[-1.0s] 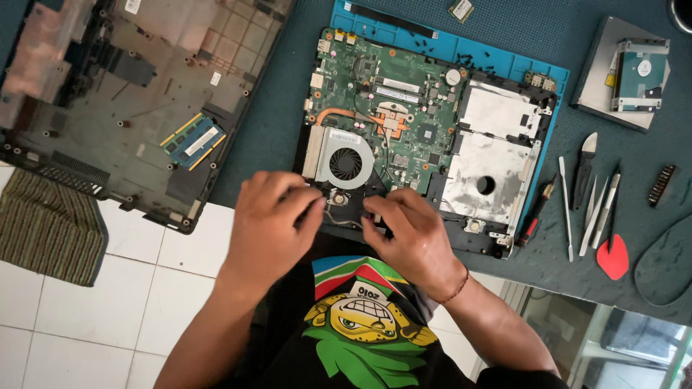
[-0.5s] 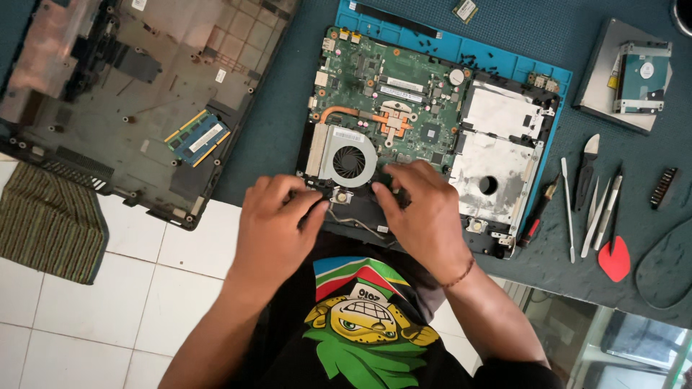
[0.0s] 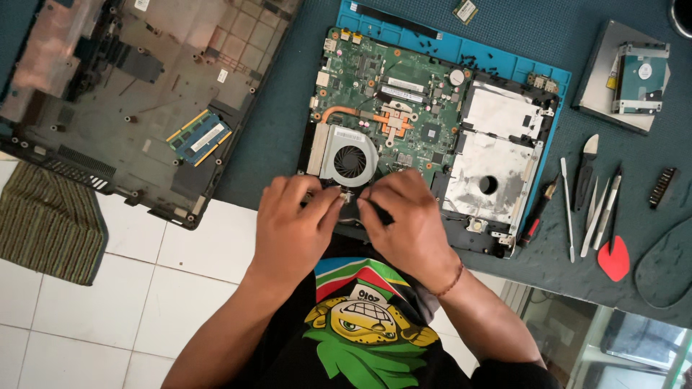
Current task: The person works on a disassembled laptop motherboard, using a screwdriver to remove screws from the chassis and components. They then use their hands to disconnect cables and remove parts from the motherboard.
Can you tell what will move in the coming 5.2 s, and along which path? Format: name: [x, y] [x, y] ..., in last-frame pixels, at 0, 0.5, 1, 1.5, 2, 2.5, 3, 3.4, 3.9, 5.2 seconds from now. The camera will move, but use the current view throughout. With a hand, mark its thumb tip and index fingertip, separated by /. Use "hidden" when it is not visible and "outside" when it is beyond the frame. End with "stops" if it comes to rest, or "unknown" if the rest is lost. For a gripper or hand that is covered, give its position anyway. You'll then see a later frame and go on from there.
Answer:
gray laptop cable: [353, 221] [353, 221] [353, 221] [353, 221] [353, 221] [340, 222] [345, 248] [350, 256] hidden hidden
thin black wire: [377, 162] [379, 168] [371, 165] [369, 181] [285, 194] [331, 169] [402, 224] [393, 261] hidden hidden
left hand: [338, 197]/[335, 197] [335, 190]/[338, 194] [334, 190]/[331, 189] [337, 203]/[329, 204] [306, 200]/[308, 197] [326, 222]/[330, 210] [323, 217]/[327, 222] [334, 220]/[335, 231] [379, 254]/[398, 247] [473, 239]/[463, 230]
right hand: [360, 197]/[364, 201] [360, 196]/[365, 206] [340, 217]/[342, 220] [357, 199]/[358, 193] [365, 191]/[355, 180] [345, 220]/[347, 223] [366, 254]/[351, 226] [433, 250]/[424, 237] [531, 231]/[539, 227] [538, 219]/[555, 198]

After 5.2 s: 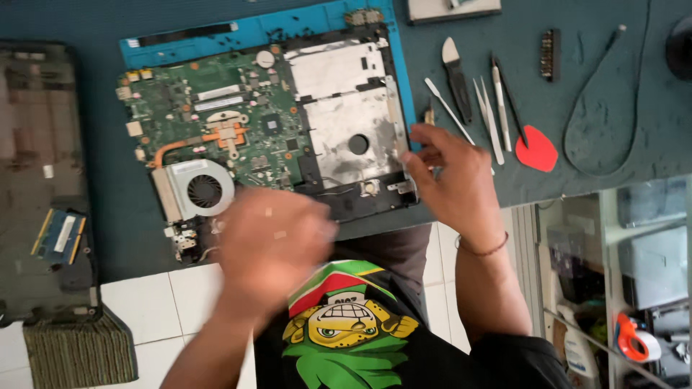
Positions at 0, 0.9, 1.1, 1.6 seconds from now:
left hand: [317, 218]/[313, 212] [148, 191]/[128, 197] [142, 191]/[126, 200] [145, 182]/[127, 195]
right hand: [410, 157]/[413, 129] [384, 126]/[407, 97] [382, 131]/[405, 100] [384, 129]/[402, 102]

